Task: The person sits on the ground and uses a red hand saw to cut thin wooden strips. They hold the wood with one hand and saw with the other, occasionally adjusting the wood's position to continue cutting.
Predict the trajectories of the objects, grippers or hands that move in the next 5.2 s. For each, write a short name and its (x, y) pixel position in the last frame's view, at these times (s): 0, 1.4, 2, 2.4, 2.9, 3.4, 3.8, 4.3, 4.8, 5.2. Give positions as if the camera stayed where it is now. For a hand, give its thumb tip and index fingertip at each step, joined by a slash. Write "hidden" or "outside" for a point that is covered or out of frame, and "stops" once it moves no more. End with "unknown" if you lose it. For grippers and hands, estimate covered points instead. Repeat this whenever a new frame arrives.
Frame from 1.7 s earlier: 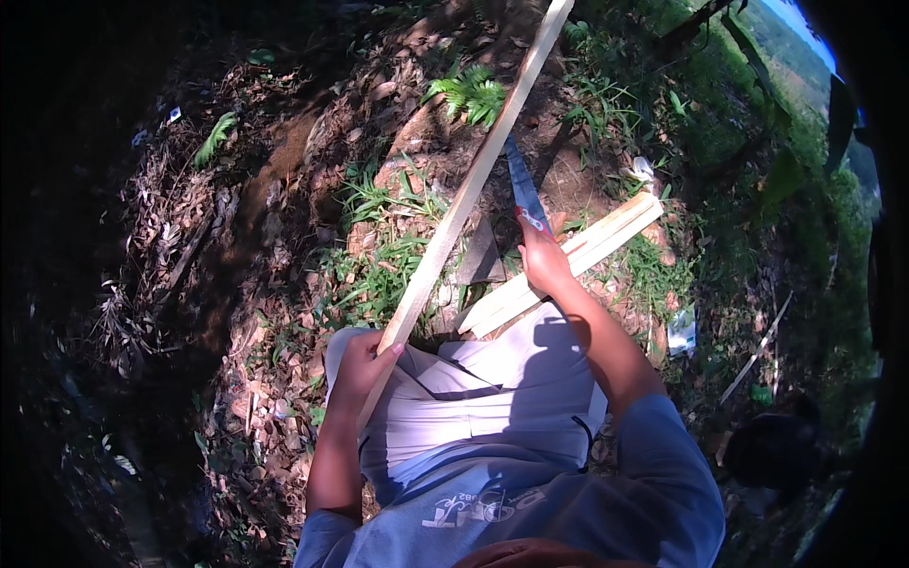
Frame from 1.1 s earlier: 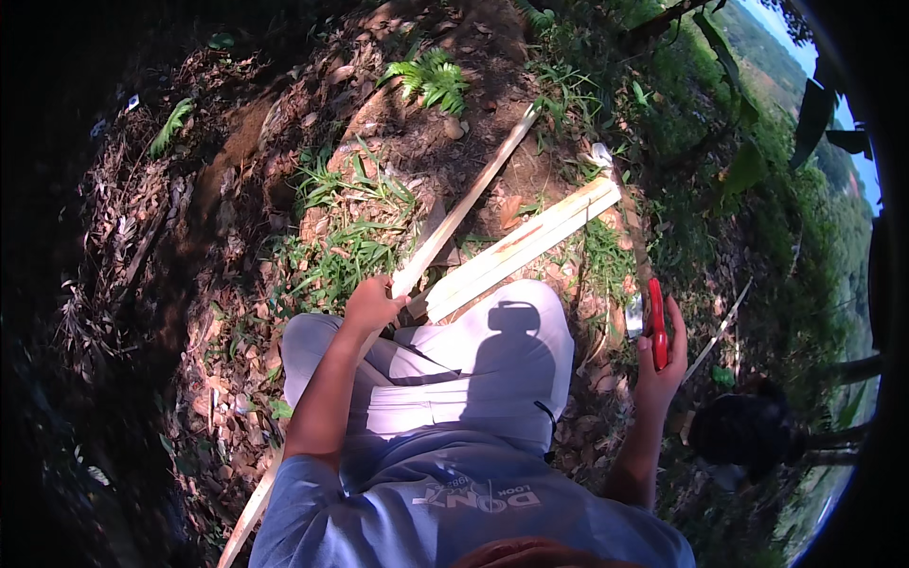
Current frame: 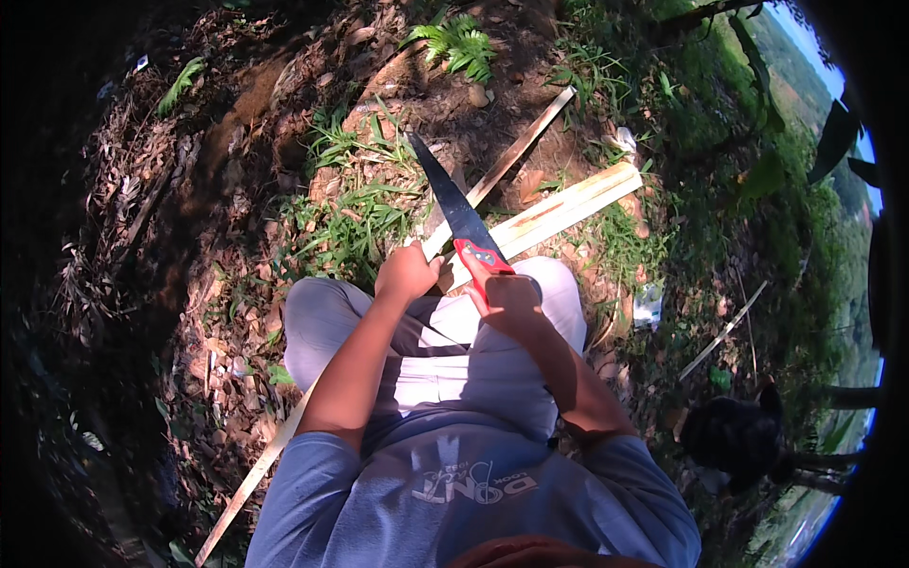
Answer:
hand saw with red handle: (463, 220) (470, 211) (489, 229) (517, 249) (514, 254) (496, 222) (475, 194) (481, 206) (529, 259) (494, 208)
right hand: (468, 292)/(467, 251) (471, 272)/(468, 240) (511, 297)/(502, 263) (548, 321)/(550, 288) (542, 341)/(533, 307) (515, 293)/(502, 255) (512, 242)/(499, 212) (512, 265)/(497, 242) (558, 343)/(546, 315) (518, 278)/(507, 252)

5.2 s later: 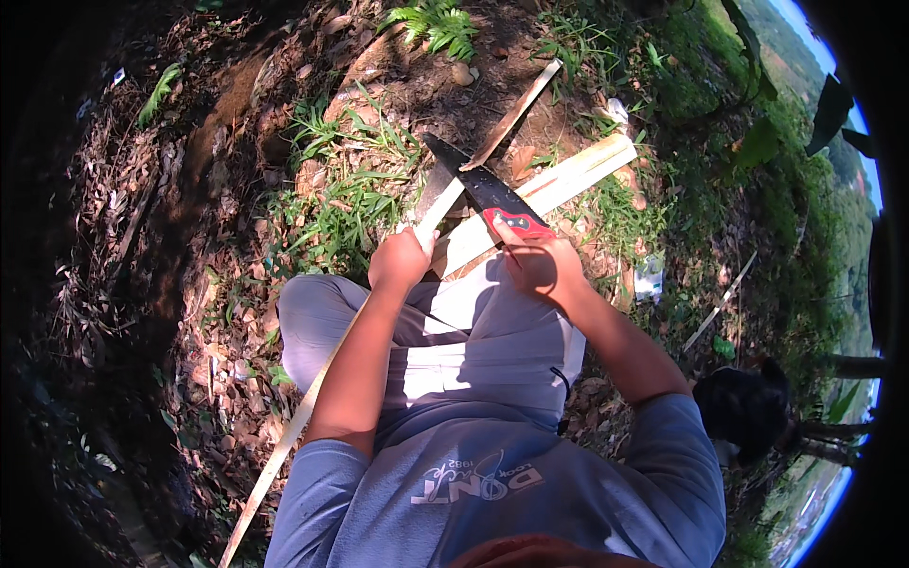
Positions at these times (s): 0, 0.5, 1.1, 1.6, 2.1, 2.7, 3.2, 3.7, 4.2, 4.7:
hand saw with red handle: (484, 187) (500, 172) (541, 254) (565, 250) (607, 214) (583, 102) (560, 106) (561, 115) (563, 119) (571, 154)
right hand: (515, 258)/(502, 232) (545, 220)/(538, 192) (591, 325)/(587, 293) (645, 318)/(627, 292) (655, 262)/(642, 243) (622, 125)/(615, 131) (593, 131)/(586, 126) (590, 141)/(585, 130) (588, 145)/(587, 133) (595, 197)/(594, 182)

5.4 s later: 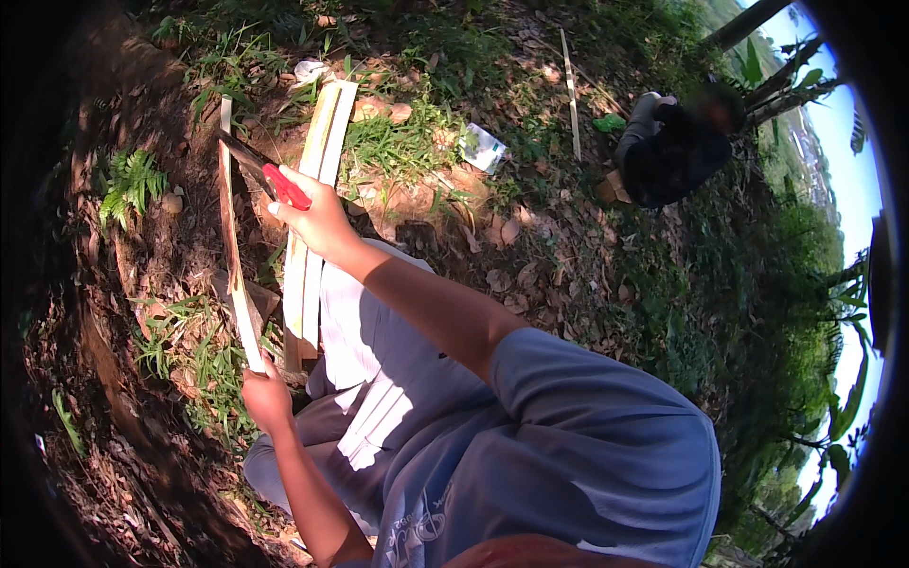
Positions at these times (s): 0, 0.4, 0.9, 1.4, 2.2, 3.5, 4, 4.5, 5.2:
hand saw with red handle: (256, 162) (251, 160) (253, 157) (247, 164) (232, 137) (240, 140) (254, 153) (277, 152) (248, 139)
long thin wooden strip: (256, 362) (255, 363) (257, 361) (264, 358) (264, 354) (265, 352) (264, 350) (266, 351) (286, 384)
left hand: (264, 351)/(267, 381) (263, 352)/(265, 380) (265, 352)/(267, 380) (272, 352)/(273, 377) (272, 351)/(273, 375) (274, 349)/(273, 374) (271, 348)/(272, 372) (274, 348)/(273, 373) (277, 338)/(275, 357)
right hand: (277, 206)/(283, 168) (273, 201)/(278, 171) (275, 185)/(279, 165) (284, 181)/(280, 157) (251, 136)/(253, 126) (261, 137)/(261, 126) (295, 148)/(292, 134) (325, 141)/(314, 132) (285, 124)/(281, 119)

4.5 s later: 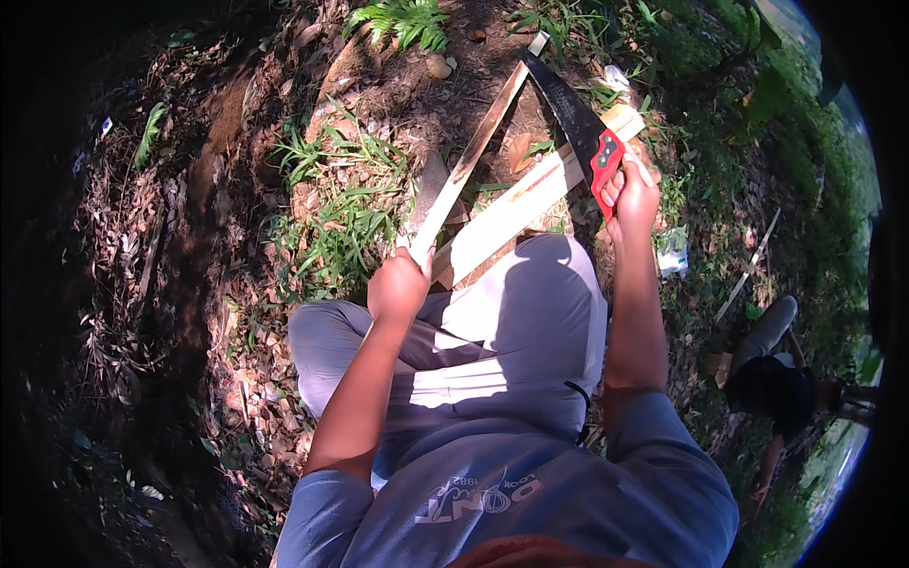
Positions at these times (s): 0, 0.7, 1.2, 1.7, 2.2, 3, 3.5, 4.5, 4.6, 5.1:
hand saw with red handle: (578, 124) (545, 85) (562, 101) (541, 82) (562, 132) (444, 246) (449, 227) (463, 177) (472, 175) (470, 184)
long thin wooden strip: (419, 248) (406, 286) (408, 276) (412, 271) (422, 253) (422, 249) (420, 245) (402, 278) stops
left hand: (430, 253)/(405, 268) (441, 248)/(420, 259) (442, 244)/(425, 255) (443, 243)/(427, 256) (442, 242)/(421, 255) (431, 253)/(413, 264) (430, 258)/(413, 270) (412, 290)/(397, 297) stops
right hand: (622, 155)/(615, 139) (586, 105)/(581, 97) (604, 128)/(596, 119) (572, 94)/(570, 86) (593, 175)/(594, 153) (502, 313)/(479, 298) (507, 294)/(494, 274) (523, 224)/(510, 193) (529, 213)/(518, 182) (525, 246)/(500, 217)

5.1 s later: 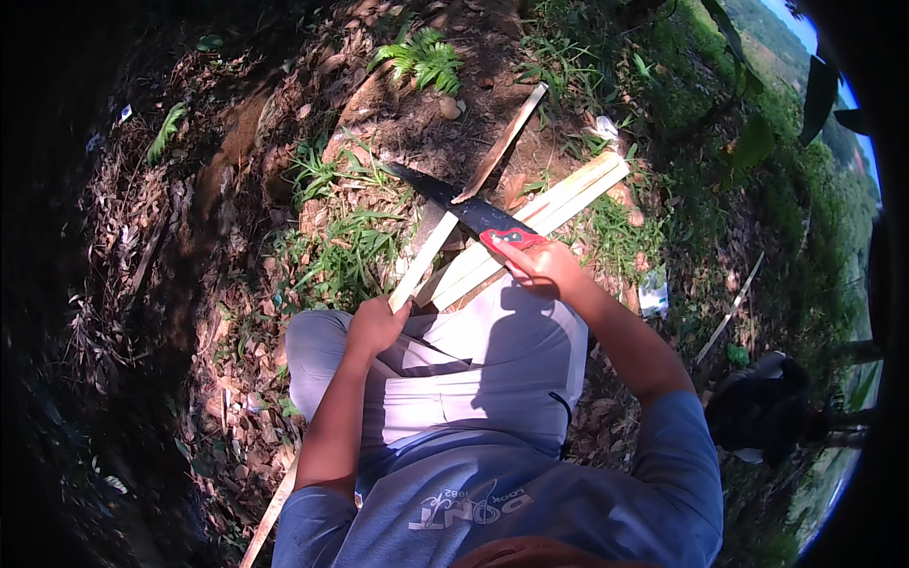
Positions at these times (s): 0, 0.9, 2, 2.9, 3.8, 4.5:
hand saw with red handle: (472, 212) (472, 207) (470, 204) (472, 196) (460, 247) (458, 251)
right hand: (516, 270)/(495, 242) (516, 257)/(498, 230) (511, 252)/(500, 229) (516, 233)/(506, 208) (460, 350)/(460, 301) (463, 198)/(465, 181)

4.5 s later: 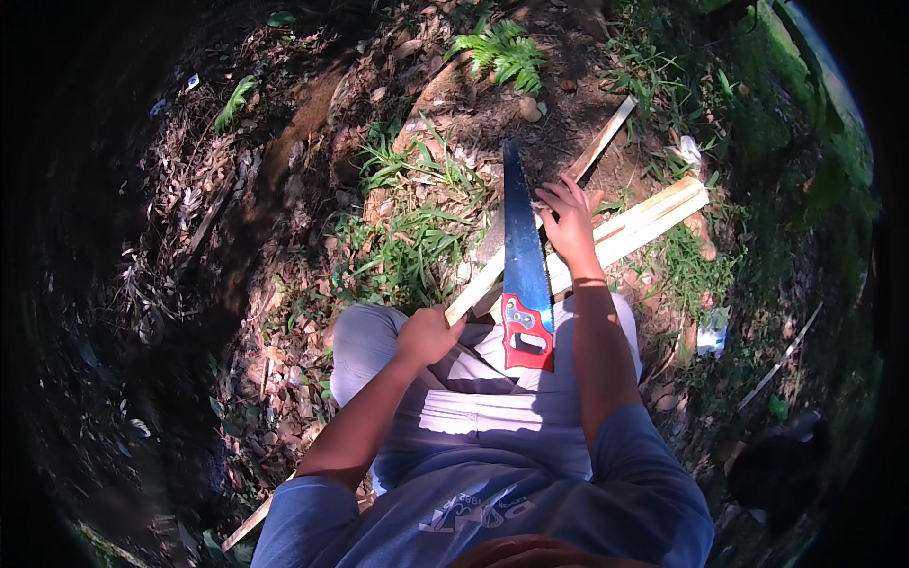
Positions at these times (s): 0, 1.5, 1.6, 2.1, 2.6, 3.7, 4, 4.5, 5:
hand saw with red handle: (524, 267) (524, 267) (524, 267) (526, 274) (530, 273) (557, 277) (563, 284) (605, 257) (520, 277)
long thin wooden strip: (456, 311) (450, 317) (453, 315) (462, 314) (464, 307) (447, 322) (445, 329) (442, 336) (464, 312)
small pale wood piece: hidden (728, 192) (665, 155) hidden hidden hidden hidden hidden hidden
left hand: (463, 320)/(446, 322) (461, 322)/(442, 328) (462, 321)/(442, 327) (464, 330)/(444, 327) (470, 321)/(451, 320) (484, 311)/(468, 312) (476, 318)/(467, 317) (474, 322)/(465, 322) (472, 321)/(453, 318)
right hand: (537, 210)/(541, 192) (722, 173)/(699, 151) (636, 148)/(658, 141) (527, 321)/(551, 290) (482, 364)/(504, 332) (485, 316)/(495, 302) (542, 305)/(551, 279) (647, 307)/(664, 276) (557, 358)/(546, 334)

